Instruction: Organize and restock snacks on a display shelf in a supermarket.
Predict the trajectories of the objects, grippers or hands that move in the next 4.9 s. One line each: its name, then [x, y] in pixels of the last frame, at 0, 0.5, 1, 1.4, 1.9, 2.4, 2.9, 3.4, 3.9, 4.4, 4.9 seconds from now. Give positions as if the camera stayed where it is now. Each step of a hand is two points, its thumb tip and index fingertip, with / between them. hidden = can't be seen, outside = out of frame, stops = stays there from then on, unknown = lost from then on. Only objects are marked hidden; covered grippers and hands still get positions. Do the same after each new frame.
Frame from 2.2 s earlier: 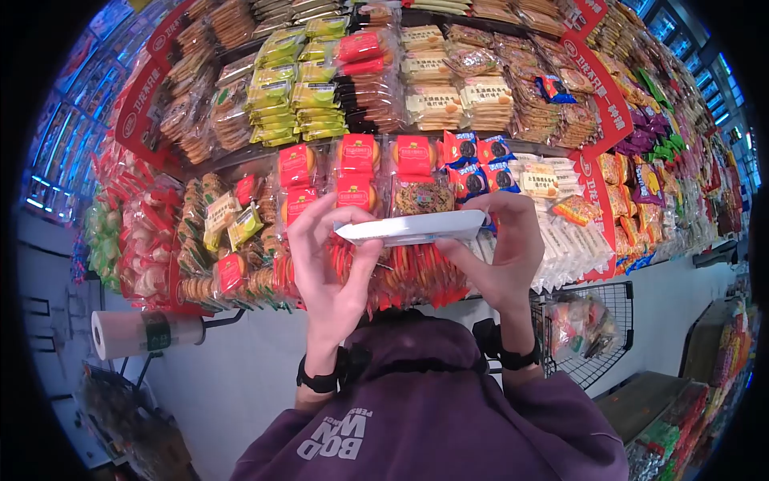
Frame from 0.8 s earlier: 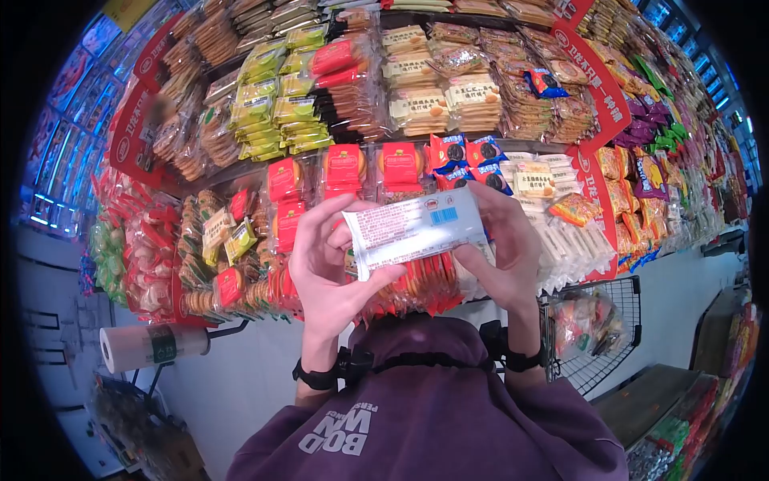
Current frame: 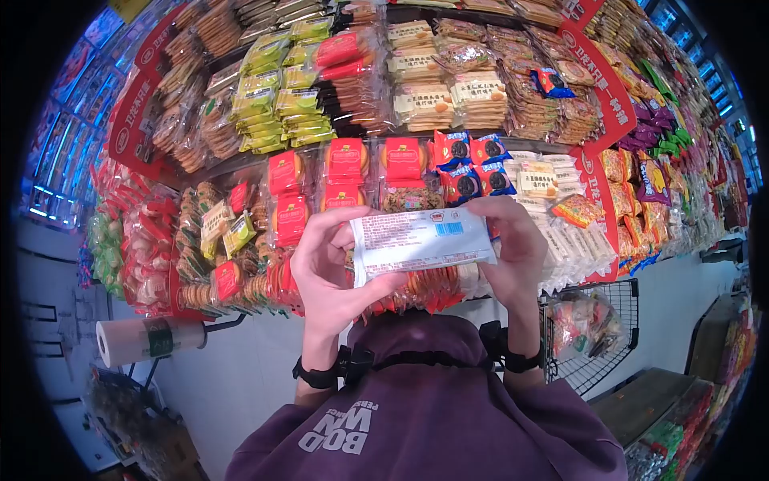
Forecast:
white and purple raisin biscuit packet: [423, 242] [432, 236] [427, 243] [418, 250] [423, 246] [415, 241] [412, 244] [406, 267] [414, 273] [403, 271] [424, 272]
left hand: [401, 278]/[363, 209] [413, 272]/[375, 207] [408, 279]/[371, 210] [387, 268]/[369, 245] [390, 257]/[384, 237] [378, 252]/[377, 233] [387, 262]/[368, 218] [416, 304]/[385, 231] [407, 304]/[394, 243] [388, 306]/[342, 211] [407, 319]/[393, 237]
right hand: [462, 246]/[475, 205] [451, 265]/[479, 197] [448, 270]/[473, 210] [436, 272]/[453, 239] [447, 258]/[448, 235] [460, 263]/[472, 205] [429, 287]/[462, 220] [419, 293]/[425, 229] [405, 299]/[398, 240] [415, 309]/[441, 242] [389, 322]/[420, 247]

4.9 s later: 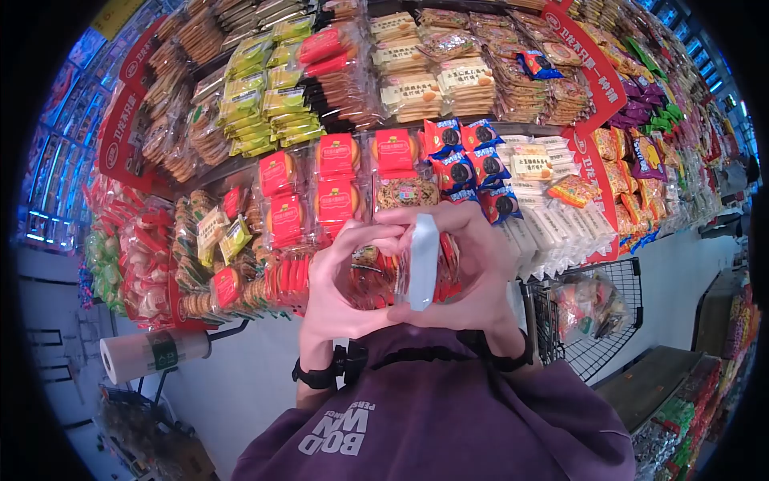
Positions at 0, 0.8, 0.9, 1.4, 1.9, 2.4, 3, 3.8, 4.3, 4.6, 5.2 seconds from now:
white and purple raisin biscuit packet: [422, 261] [390, 258] [385, 254] [386, 254] [390, 248] [375, 247] [376, 245] [362, 248] [365, 264] [369, 267] [374, 265]
left hand: [409, 311]/[388, 228] [386, 293]/[335, 208] [384, 290]/[331, 207] [372, 271]/[340, 230] [392, 284]/[351, 215] [390, 282]/[340, 217] [384, 276]/[344, 216] [366, 280]/[330, 220] [366, 302]/[329, 234] [375, 307]/[337, 237] [392, 302]/[356, 232]
right hand: [390, 314]/[416, 234] [416, 295]/[427, 221] [413, 282]/[427, 213] [409, 272]/[416, 240] [417, 243]/[429, 203] [402, 272]/[412, 206] [404, 272]/[427, 200] [398, 274]/[411, 202] [403, 284]/[416, 215] [402, 286]/[411, 220] [399, 291]/[411, 223]

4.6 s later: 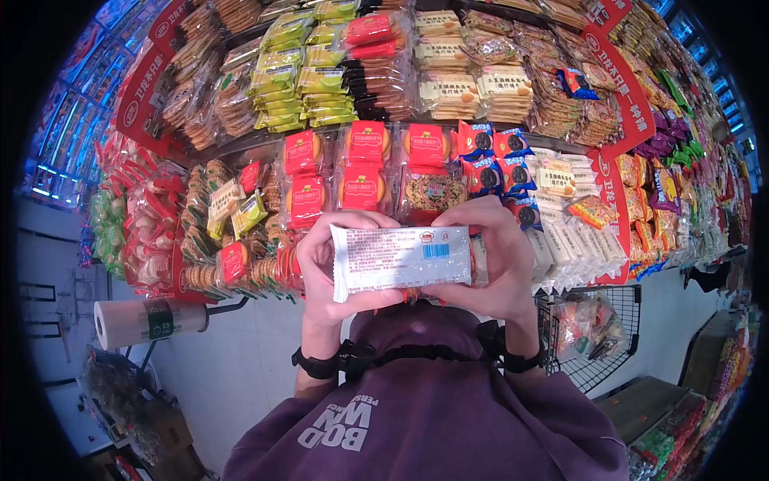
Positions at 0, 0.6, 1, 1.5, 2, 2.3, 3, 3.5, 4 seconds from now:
white and purple raisin biscuit packet: [400, 260] [407, 259] [407, 261] [407, 263] [410, 255] [405, 232] [415, 253] [409, 253] [415, 256]
left hand: [401, 302]/[371, 225] [418, 298]/[392, 222] [419, 299]/[393, 224] [418, 298]/[394, 225] [407, 269]/[383, 225] [395, 251]/[379, 215] [413, 299]/[388, 218] [409, 295]/[379, 215] [397, 304]/[379, 219]
right hand: [429, 283]/[451, 219] [427, 289]/[452, 221] [427, 290]/[454, 229] [430, 293]/[454, 231] [434, 266]/[443, 238] [427, 264]/[441, 224] [451, 249]/[455, 217] [436, 284]/[457, 233] [440, 288]/[459, 234]

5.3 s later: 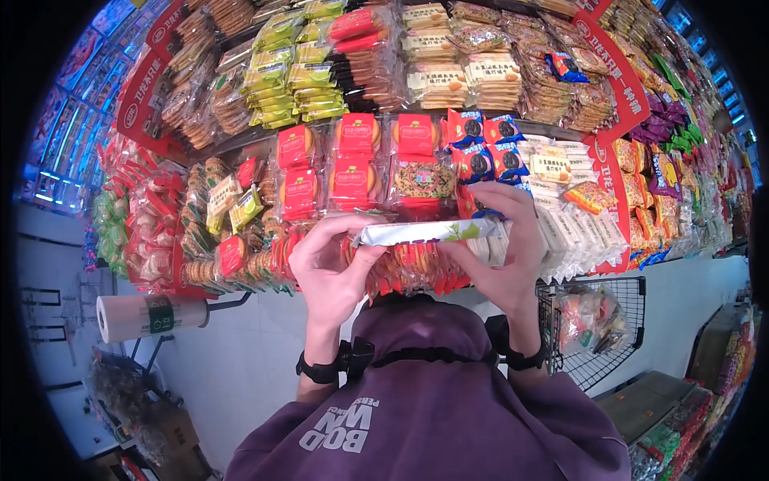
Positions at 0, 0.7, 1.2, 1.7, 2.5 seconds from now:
white and purple raisin biscuit packet: [423, 232] [350, 238] [271, 229] [249, 248] [226, 249]
left hand: [386, 247]/[369, 220] [333, 258]/[321, 247] [263, 238]/[251, 210] [245, 263]/[235, 224] [228, 277]/[216, 226]
right hand: [451, 234]/[472, 205] [393, 238]/[391, 222] [296, 241]/[291, 209] [264, 270]/[252, 241] [238, 276]/[227, 244]

